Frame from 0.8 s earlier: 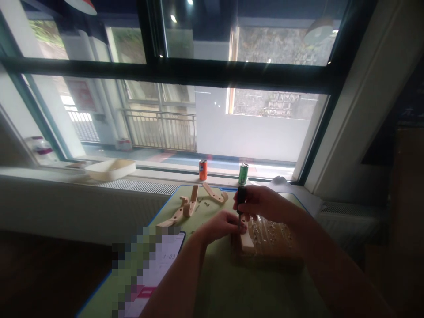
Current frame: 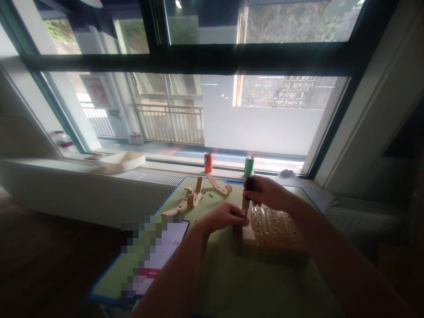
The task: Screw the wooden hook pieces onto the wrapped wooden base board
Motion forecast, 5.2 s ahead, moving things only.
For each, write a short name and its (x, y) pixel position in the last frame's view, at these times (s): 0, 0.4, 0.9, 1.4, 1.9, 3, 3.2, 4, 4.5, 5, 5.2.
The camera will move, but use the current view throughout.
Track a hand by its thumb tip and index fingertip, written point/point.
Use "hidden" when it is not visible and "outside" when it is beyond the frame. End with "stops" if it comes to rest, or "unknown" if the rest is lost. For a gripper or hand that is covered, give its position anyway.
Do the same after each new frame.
black-handled screwdriver: (248, 191) (249, 191) (253, 187) (251, 190) (250, 192) (251, 193) (250, 193) (249, 194) (254, 195) stops
left hand: (248, 224)/(248, 222) (248, 225)/(247, 225) (247, 223)/(248, 219) (248, 226)/(248, 221) (248, 225)/(249, 221) (252, 212)/(252, 208) (251, 211)/(251, 209) (252, 210)/(253, 211) (254, 214)/(255, 209) stops
right hand: (245, 194)/(246, 191) (245, 194)/(247, 190) (248, 188)/(250, 183) (246, 193)/(248, 189) (246, 195)/(247, 191) (246, 195)/(249, 191) (245, 195)/(249, 191) (252, 191)/(244, 170) (252, 190)/(253, 185) (254, 191)/(247, 179) (253, 194)/(249, 183)

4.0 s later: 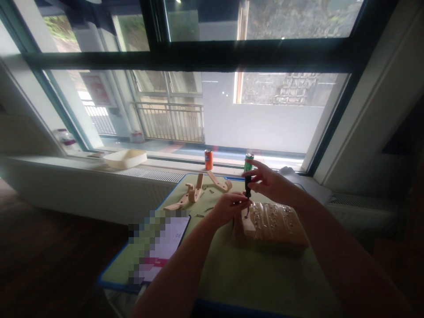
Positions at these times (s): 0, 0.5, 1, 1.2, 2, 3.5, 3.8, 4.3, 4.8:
left hand: (251, 204)/(252, 205) (253, 207)/(254, 203) (252, 206)/(256, 205) (253, 208)/(254, 206) (246, 217)/(248, 214) (249, 217)/(247, 217) stops
right hand: (250, 186)/(243, 166) (251, 185)/(251, 180) (253, 186)/(246, 175) (252, 188)/(248, 178) (252, 190)/(254, 185) (244, 191)/(239, 186) (244, 195)/(244, 191) (245, 189)/(238, 183) (240, 189)/(246, 192)

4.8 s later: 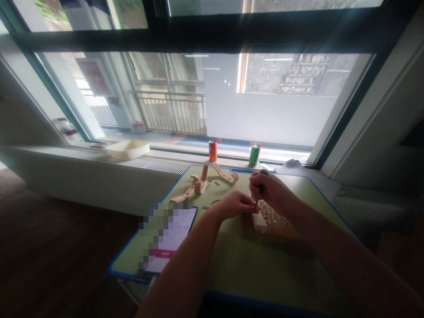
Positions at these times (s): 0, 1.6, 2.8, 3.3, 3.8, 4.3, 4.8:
black-handled screwdriver: (262, 187) (264, 198) (263, 201) (261, 202) (261, 203) (263, 201) (261, 199)
left hand: (260, 212)/(258, 211) (255, 210)/(261, 205) (252, 207)/(262, 208) stops
right hand: (252, 181)/(258, 184) (264, 207)/(262, 206) (265, 208)/(259, 212) (262, 209)/(261, 212) (258, 210)/(265, 215) (263, 212)/(271, 216) (256, 207)/(268, 215)

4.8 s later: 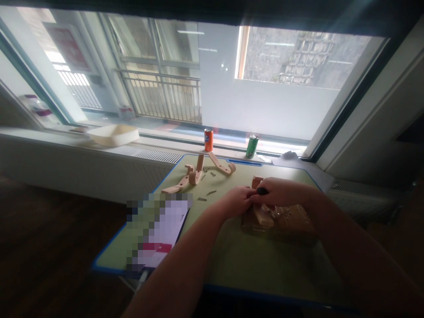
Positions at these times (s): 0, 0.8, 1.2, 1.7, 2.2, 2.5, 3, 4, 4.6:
black-handled screwdriver: (261, 192) (262, 192) (258, 190) (260, 194) (260, 194) (267, 189) (286, 192) (304, 193) (281, 196)
curved wooden hook piece: (260, 210) (259, 210) (258, 210) (259, 216) (259, 217) (266, 214) (276, 210) (271, 210) (262, 214)
left hand: (257, 199)/(262, 200) (254, 200)/(262, 201) (253, 198)/(259, 203) (255, 200)/(259, 208) (255, 200)/(259, 208) (256, 203)/(266, 205) (262, 206)/(272, 197) (261, 188)/(260, 178) (264, 190)/(266, 183)
right hand: (256, 200)/(267, 208) (259, 204)/(268, 210) (260, 200)/(268, 209) (259, 205)/(263, 212) (259, 208)/(264, 210) (264, 201)/(270, 207) (279, 200)/(292, 210) (289, 197)/(294, 209) (271, 204)/(282, 216)

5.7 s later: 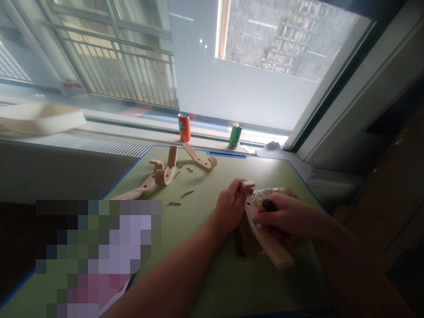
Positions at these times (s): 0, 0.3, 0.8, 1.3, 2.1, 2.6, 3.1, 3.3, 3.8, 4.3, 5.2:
black-handled screwdriver: (268, 207) (263, 206) (264, 208) (264, 210) (362, 178) (306, 190) (275, 193) (270, 192) (271, 190) (273, 190) (277, 193)
curved wooden hook piece: (258, 229) (257, 230) (258, 231) (260, 233) (256, 225) (268, 230) (268, 230) (268, 230) (261, 229) (261, 230) (258, 227)
left hand: (247, 192)/(251, 186) (246, 193)/(251, 187) (244, 196)/(248, 189) (244, 194)/(249, 189) (252, 195)/(252, 183) (248, 160)/(257, 159) (241, 204)/(239, 202) (236, 200)/(235, 202) (238, 203)/(237, 203) (246, 206)/(243, 202) (264, 205)/(262, 195)
right hand: (258, 219)/(267, 227) (252, 218)/(259, 224) (252, 222)/(263, 228) (252, 222)/(263, 228) (363, 173)/(335, 163) (305, 198)/(282, 163) (270, 200)/(265, 187) (268, 198)/(265, 188) (267, 194)/(264, 180) (268, 192)/(262, 177) (281, 183)/(280, 189)

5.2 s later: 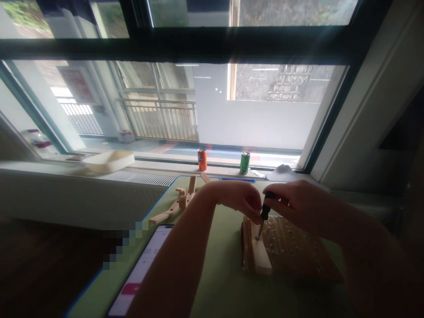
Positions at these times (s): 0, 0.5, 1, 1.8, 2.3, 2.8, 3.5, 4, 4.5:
black-handled screwdriver: (266, 211) (274, 214) (275, 218) (275, 217) (277, 216) (272, 211) (269, 218) (270, 223) (267, 216)
left hand: (259, 222)/(260, 214) (272, 227)/(272, 221) (274, 232)/(274, 224) (276, 232)/(276, 227) (273, 230)/(278, 229) (271, 225)/(274, 222) (268, 231)/(271, 223) (269, 241)/(269, 233) (268, 235)/(269, 228)
right hand: (267, 203)/(270, 208) (272, 203)/(290, 210) (276, 206)/(300, 217) (281, 210)/(281, 214) (286, 209)/(284, 214) (279, 208)/(273, 205) (273, 207)/(291, 215) unknown

